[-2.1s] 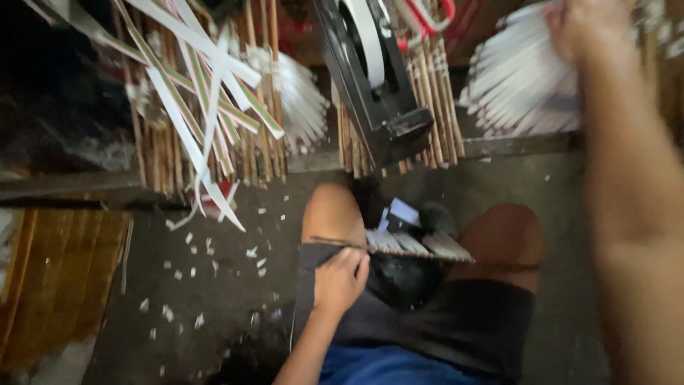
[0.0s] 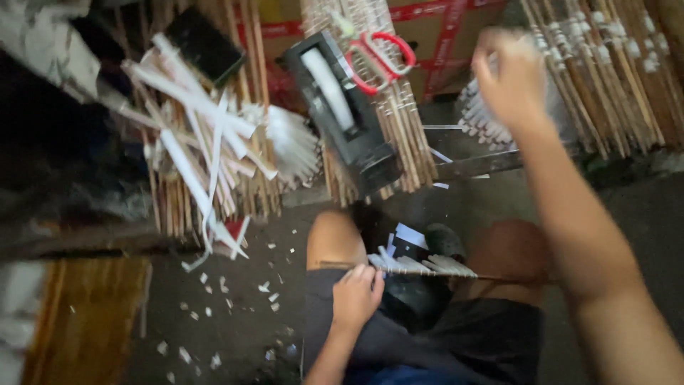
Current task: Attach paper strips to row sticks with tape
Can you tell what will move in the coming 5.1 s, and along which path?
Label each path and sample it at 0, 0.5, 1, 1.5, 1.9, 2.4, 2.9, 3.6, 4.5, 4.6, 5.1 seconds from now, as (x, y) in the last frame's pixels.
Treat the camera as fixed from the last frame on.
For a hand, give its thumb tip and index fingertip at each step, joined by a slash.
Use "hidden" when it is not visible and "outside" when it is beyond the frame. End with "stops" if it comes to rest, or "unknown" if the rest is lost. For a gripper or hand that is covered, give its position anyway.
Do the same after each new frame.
wooden row stick with white paper strips: (425, 272) (430, 284) (430, 289) (444, 302) (442, 306) (431, 310) (374, 310) (388, 300) (379, 309) stops
wooden row stick with white paper strips: hidden (412, 59) (536, 100) (469, 221) (432, 287) (438, 318) (442, 372) (438, 353) (438, 363) (439, 353) (434, 361)
left hand: (378, 272)/(371, 284) (387, 280)/(378, 291) (359, 278)/(347, 261) (361, 286)/(360, 278) (367, 293)/(366, 276) (345, 334)/(344, 330) (364, 338)/(360, 333) (373, 313)/(372, 282) (350, 313)/(353, 296) (351, 313)/(356, 294) (358, 314)/(366, 302)
right hand: (474, 57)/(477, 53) (444, 107)/(448, 117) (667, 70)/outside unknown

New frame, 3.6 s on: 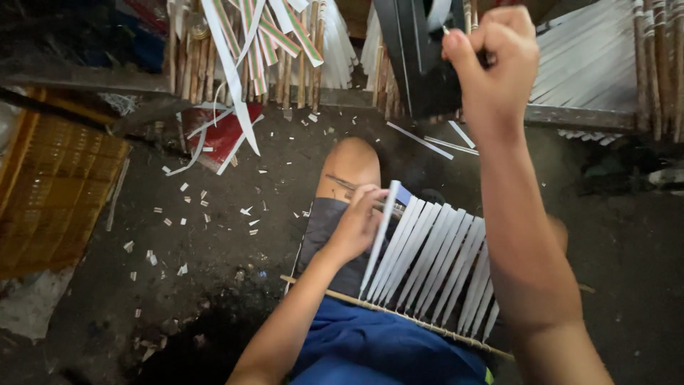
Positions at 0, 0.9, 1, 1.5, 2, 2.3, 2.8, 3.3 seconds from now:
wooden row stick with white paper strips: (398, 211) (388, 216) (387, 211) (386, 212) (381, 211) stops
piece of clear tape: hidden hidden hidden hidden (445, 54) (451, 117) (391, 193) (402, 187)
left hand: (381, 219)/(389, 190) (360, 214)/(366, 199) (361, 214)/(369, 199) (367, 216)/(378, 207) (363, 218)/(377, 208) (357, 195)/(356, 189) (368, 186)/(390, 170) (372, 208)/(365, 197)
right hand: (448, 28)/(454, 57) (472, 87)/(477, 115) (467, 121)/(483, 140) (478, 79)/(475, 61) (444, 64)/outside (442, 149)/(479, 115) (374, 222)/(383, 229) (409, 195)/(413, 204)

